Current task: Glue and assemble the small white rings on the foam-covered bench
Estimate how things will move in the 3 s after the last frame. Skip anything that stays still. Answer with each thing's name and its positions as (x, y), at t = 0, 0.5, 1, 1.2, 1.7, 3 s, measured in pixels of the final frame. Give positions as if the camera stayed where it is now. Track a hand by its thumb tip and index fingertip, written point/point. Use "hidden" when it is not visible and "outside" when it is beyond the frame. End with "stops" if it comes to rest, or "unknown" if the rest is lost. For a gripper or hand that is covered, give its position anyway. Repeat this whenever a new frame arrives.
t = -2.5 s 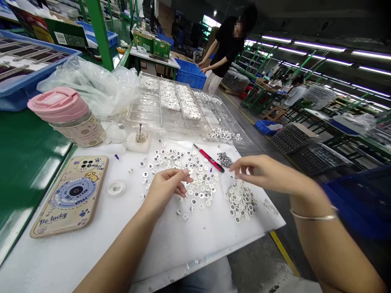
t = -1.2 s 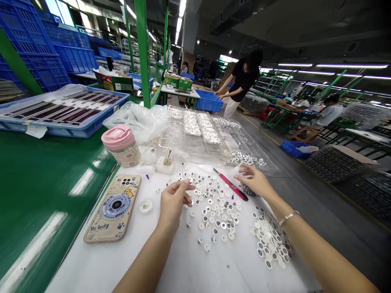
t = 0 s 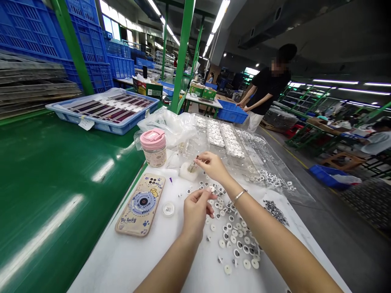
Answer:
thin metal rod tool: (194, 164) (239, 178) (234, 182) (234, 182) (221, 160) (195, 165)
small white ring: (211, 190) (212, 191) (213, 193) (213, 193) (213, 193) (236, 206)
left hand: (211, 188)/(212, 194) (214, 189)/(215, 199) (214, 190)/(216, 200) (214, 190)/(216, 200) (215, 190)/(216, 199) (234, 205)/(233, 217)
right hand: (196, 159)/(196, 162) (248, 174)/(245, 174) (243, 179)/(241, 179) (243, 180)/(242, 179) (228, 159)/(226, 157) (238, 212)/(234, 204)

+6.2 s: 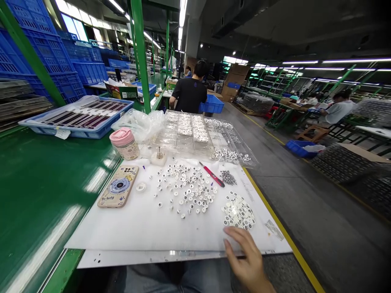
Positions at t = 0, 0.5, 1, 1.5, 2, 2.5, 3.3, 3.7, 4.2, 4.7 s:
small white ring: hidden hidden hidden (207, 177) (206, 179) (208, 181) (211, 183) stops
right hand: (228, 241)/(225, 231) (227, 216)/(221, 206) (225, 196)/(220, 193) (211, 181)/(203, 177) (237, 182)/(236, 183) (229, 179)/(228, 179) (213, 182)/(211, 181) (214, 182)/(210, 181) (215, 182)/(210, 182) (216, 185)/(210, 179)

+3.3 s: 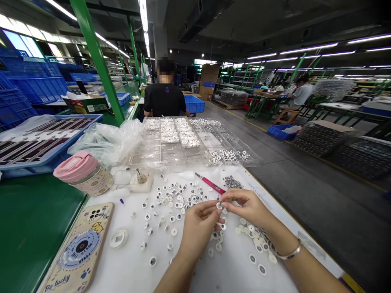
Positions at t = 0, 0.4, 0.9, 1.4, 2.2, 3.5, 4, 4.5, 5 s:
white glue squeeze bottle: hidden hidden hidden hidden hidden (264, 175) (259, 183) (252, 192) (250, 193)
small white ring: (219, 206) (219, 208) (221, 209) (221, 208) (212, 202) (211, 202) (212, 202) (223, 211) (223, 212)
left hand: (223, 209)/(222, 203) (224, 210)/(222, 203) (225, 212)/(223, 206) (225, 211)/(225, 207) (213, 199)/(220, 206) (215, 199)/(220, 210) (214, 198)/(219, 209) (223, 205)/(227, 222) (224, 206)/(228, 222)
right hand: (222, 204)/(219, 203) (224, 206)/(217, 204) (226, 205)/(219, 206) (229, 210)/(218, 205) (216, 202)/(209, 196) (265, 170)/(263, 165) (249, 185)/(244, 184) (246, 189)/(240, 195) (245, 189)/(238, 197)

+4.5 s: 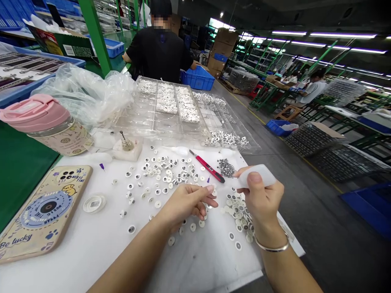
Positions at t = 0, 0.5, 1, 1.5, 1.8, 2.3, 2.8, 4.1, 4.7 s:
thin metal rod tool: (125, 138) (125, 138) (125, 138) (125, 138) (125, 138) (125, 138) (125, 138) (187, 124) (193, 145)
white glue squeeze bottle: (253, 177) (251, 177) (250, 178) (252, 177) (273, 174) hidden hidden hidden hidden
small white ring: (213, 191) (214, 192) (214, 193) (215, 192) (213, 192) (202, 177) (190, 167) (176, 163) (179, 161)
left hand: (215, 186)/(215, 202) (216, 187)/(216, 202) (218, 188)/(215, 203) (216, 186)/(217, 202) (215, 185)/(216, 204) (204, 174)/(207, 187) (191, 165)/(194, 173) (175, 156)/(181, 163) (177, 156)/(184, 165)
right hand: (248, 172)/(236, 177) (247, 172)/(234, 179) (245, 173)/(233, 180) (249, 171)/(236, 180) (281, 167)/(254, 172) (242, 164)/(244, 152) (235, 182)/(240, 168) (191, 116)/(191, 119) (198, 139)/(197, 141)

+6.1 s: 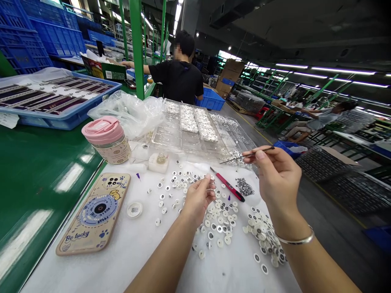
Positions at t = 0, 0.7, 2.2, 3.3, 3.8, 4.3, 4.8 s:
thin metal rod tool: (246, 155) (324, 197) (280, 278) (283, 287) (275, 278) (272, 271) (272, 270)
small white ring: (211, 179) (225, 183) (270, 255) (264, 256) (259, 251) (249, 246) (189, 248)
left hand: (212, 174)/(214, 180) (226, 180)/(225, 186) (268, 255)/(266, 249) (261, 253)/(272, 272) (259, 252)/(269, 264) (245, 243)/(253, 254) (191, 246)/(185, 237)
right hand: (258, 152)/(255, 153) (343, 200)/(350, 200) (271, 259)/(285, 268) (267, 256)/(273, 262) (260, 250)/(262, 250) (261, 246)/(263, 244) (262, 242)/(260, 239)

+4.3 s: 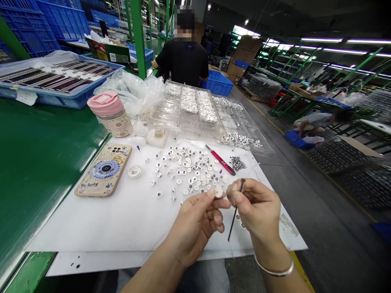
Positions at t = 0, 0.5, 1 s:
thin metal rod tool: (236, 210) (237, 211) (232, 200)
small white ring: (219, 191) (174, 196) hidden
left hand: (216, 188)/(222, 197) (175, 194)/(172, 189) (163, 205)/(159, 186)
right hand: (231, 193)/(232, 191) (233, 192)/(231, 189) (238, 185)/(237, 182)

